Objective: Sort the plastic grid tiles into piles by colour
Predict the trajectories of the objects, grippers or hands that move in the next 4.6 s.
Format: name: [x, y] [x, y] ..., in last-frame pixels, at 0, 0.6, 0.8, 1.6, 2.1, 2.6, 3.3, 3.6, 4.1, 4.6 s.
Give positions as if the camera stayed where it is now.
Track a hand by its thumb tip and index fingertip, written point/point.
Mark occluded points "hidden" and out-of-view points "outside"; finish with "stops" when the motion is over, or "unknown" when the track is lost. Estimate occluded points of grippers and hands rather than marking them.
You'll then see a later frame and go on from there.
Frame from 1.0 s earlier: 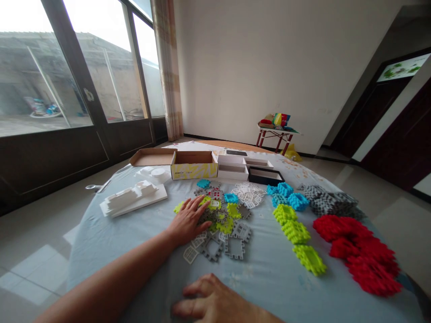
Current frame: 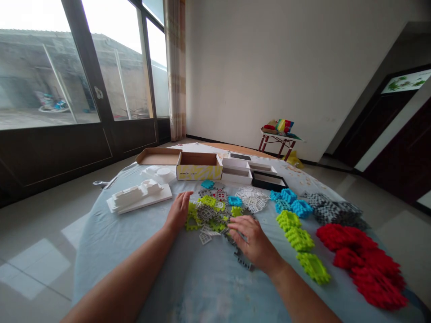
dark grey square frame tile: [234, 238] [234, 238] [234, 238] [234, 238] [234, 238] [234, 238] [234, 238] [234, 238] [225, 244] [223, 248]
white lattice tile: [211, 231] [215, 235] [212, 235] [244, 196] hidden hidden hidden hidden hidden hidden
white window tile: [205, 238] [205, 238] [205, 238] [205, 238] [199, 230] [210, 224] [264, 205] hidden hidden hidden
left hand: [188, 194]/[194, 193] [181, 187]/[188, 192] [182, 191]/[187, 194] [186, 196]/[186, 198] [179, 196]/[178, 201] [179, 195]/[178, 198] [185, 193]/[185, 194] [202, 192]/[201, 194] [192, 198]/[192, 198] [190, 197]/[191, 197]
right hand: [232, 233]/[226, 228] [217, 236]/[213, 228] [207, 249]/[208, 240] [242, 199]/[239, 196] [201, 247]/[203, 241] [216, 235]/[215, 237] [260, 211]/[256, 209] [252, 218]/[247, 215] [237, 230]/[235, 227] [229, 216]/[229, 206]

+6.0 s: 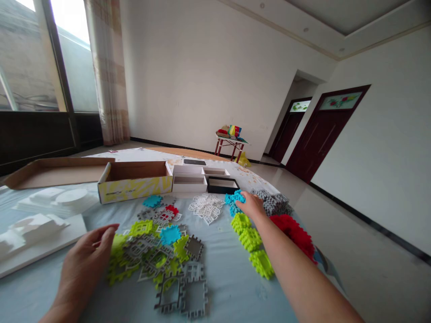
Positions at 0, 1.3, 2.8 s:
solid blue tile: [170, 235] [167, 231] [238, 199]
right hand: [237, 201]/[240, 194] [170, 236]/[168, 237] [236, 203]/[240, 195]

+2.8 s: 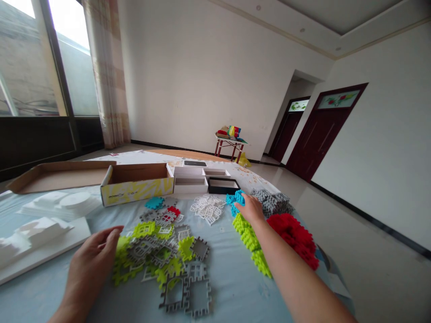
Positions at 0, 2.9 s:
solid dark grey tile: [199, 249] [243, 192]
right hand: [237, 203]/[241, 195] [240, 192]/[237, 191]

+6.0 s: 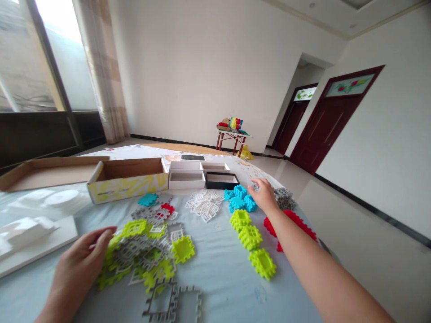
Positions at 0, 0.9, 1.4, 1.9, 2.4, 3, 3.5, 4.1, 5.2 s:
solid lime green tile: [182, 249] [192, 243] [199, 243] [259, 237] [263, 261] stops
solid grey tile: hidden hidden hidden hidden hidden hidden [200, 267] [194, 261] [248, 206]
right hand: [250, 186]/[251, 181] [197, 236]/[193, 232] [193, 257]/[199, 233] [257, 245]/[260, 224] [266, 255]/[268, 233] outside/[181, 302] [210, 258]/[207, 268] [195, 259]/[189, 261] [245, 214]/[250, 199]

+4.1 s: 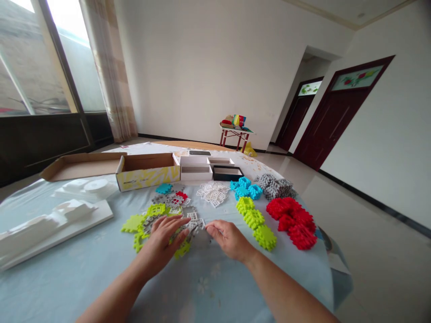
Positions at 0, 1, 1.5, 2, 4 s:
dark grey square frame tile: [183, 259] [183, 259] [183, 259] [183, 259] [259, 173]
solid grey tile: [208, 231] [252, 191] [279, 178] hidden hidden
right hand: [210, 228]/[204, 231] [249, 197]/[253, 185] [275, 179]/[282, 175] [232, 199]/[231, 191] [251, 175]/[254, 170]

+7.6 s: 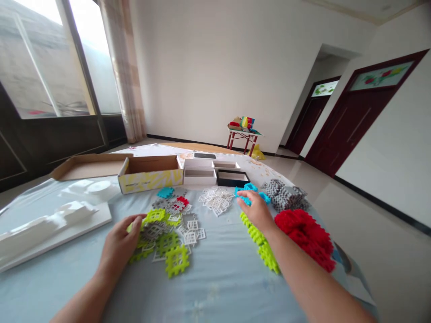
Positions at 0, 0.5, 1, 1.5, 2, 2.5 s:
white window tile: hidden [191, 239] [200, 222] [210, 209] hidden hidden
white window tile: [193, 225] [193, 225] [193, 225] [193, 225] [192, 226] [218, 208]
right hand: [240, 199]/[238, 194] [191, 249]/[189, 240] [203, 221]/[203, 224] [209, 214]/[207, 212] [194, 230]/[190, 228] [220, 206]/[222, 196]

